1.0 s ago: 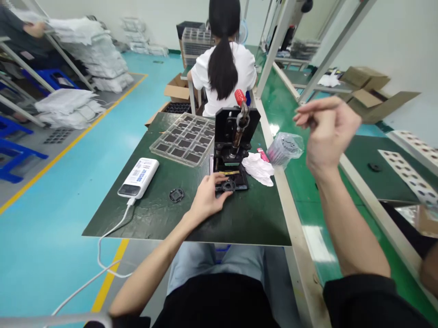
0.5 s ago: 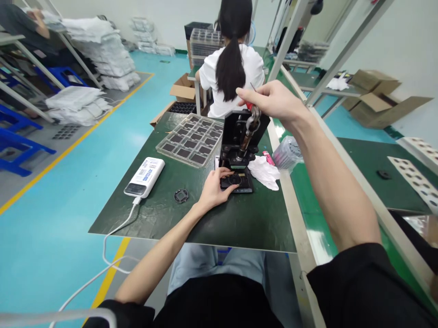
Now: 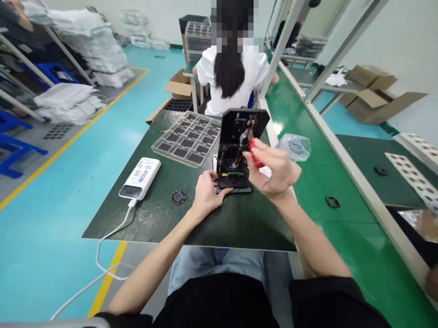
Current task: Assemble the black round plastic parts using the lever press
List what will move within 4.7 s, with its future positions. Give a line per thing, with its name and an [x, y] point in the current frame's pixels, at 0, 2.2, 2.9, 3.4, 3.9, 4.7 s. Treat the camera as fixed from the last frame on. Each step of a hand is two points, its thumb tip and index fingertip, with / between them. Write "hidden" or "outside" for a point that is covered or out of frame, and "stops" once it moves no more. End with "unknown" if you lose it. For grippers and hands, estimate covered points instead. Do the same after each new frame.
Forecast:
press lever with red handle: [256, 153] [248, 96] stops
black round plastic part: [333, 202] [358, 229] [242, 224] [236, 222] [234, 221] [239, 223]
thin applicator stick: hidden hidden [277, 214] [240, 174] [255, 184] [257, 222]
left hand: [228, 189]/[216, 178] [198, 158]/[194, 146] [243, 232]/[248, 208] [241, 228]/[240, 210] [238, 228]/[239, 206] [243, 227]/[242, 212]
right hand: [245, 156]/[249, 150] [354, 220]/[358, 221] [271, 213]/[267, 206] [245, 172]/[240, 179] [255, 184]/[249, 186] [255, 222]/[253, 226]

